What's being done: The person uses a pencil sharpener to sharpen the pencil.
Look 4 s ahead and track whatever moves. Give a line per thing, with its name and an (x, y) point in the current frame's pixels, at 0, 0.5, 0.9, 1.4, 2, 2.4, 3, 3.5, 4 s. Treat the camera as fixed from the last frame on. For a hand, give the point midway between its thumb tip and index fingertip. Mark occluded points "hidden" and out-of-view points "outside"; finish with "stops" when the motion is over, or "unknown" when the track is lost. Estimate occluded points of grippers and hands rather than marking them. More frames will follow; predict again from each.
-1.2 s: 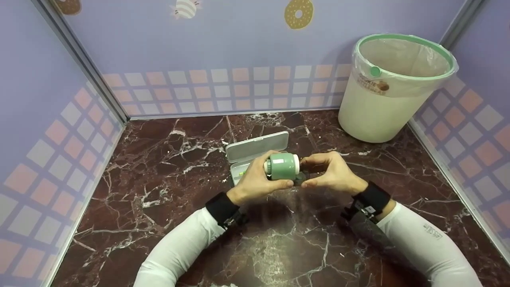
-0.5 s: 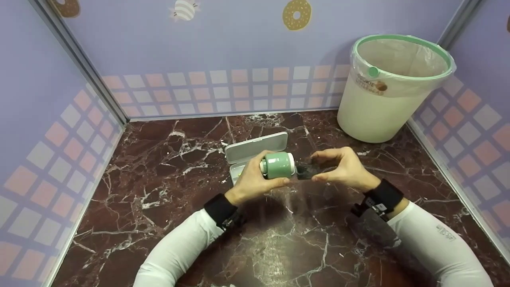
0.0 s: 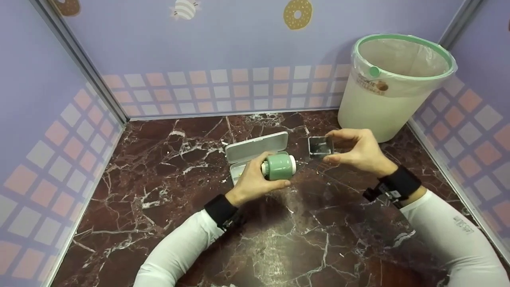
green and white pencil sharpener: (279, 167) (282, 171) (282, 172) (284, 174) (283, 176) (284, 176) (283, 176) (286, 176) (282, 173)
clear plastic shavings drawer: (320, 147) (344, 107) (387, 63) (407, 57) (407, 57) hidden hidden hidden (409, 50)
left hand: (283, 167) (285, 169) (285, 172) (285, 174) (285, 176) (286, 177) (286, 177) (287, 177) (284, 174)
right hand: (323, 146) (347, 108) (387, 65) (405, 54) (409, 53) (409, 50) (404, 55) (406, 55) (412, 49)

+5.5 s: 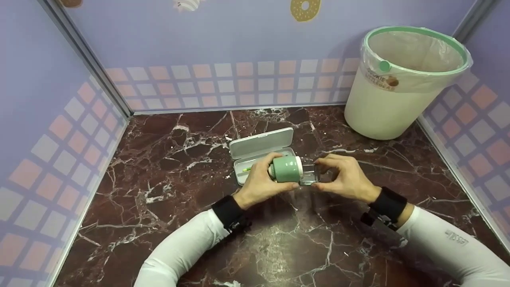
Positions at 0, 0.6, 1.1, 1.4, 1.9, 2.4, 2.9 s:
green and white pencil sharpener: (286, 169) (296, 175) (303, 177) (306, 173) (321, 160) (332, 159) (335, 160)
left hand: (290, 168) (299, 175) (306, 178) (309, 173) (319, 158) (328, 158) (330, 159)
right hand: (312, 171) (305, 179) (305, 185) (306, 180) (321, 164) (330, 162) (332, 161)

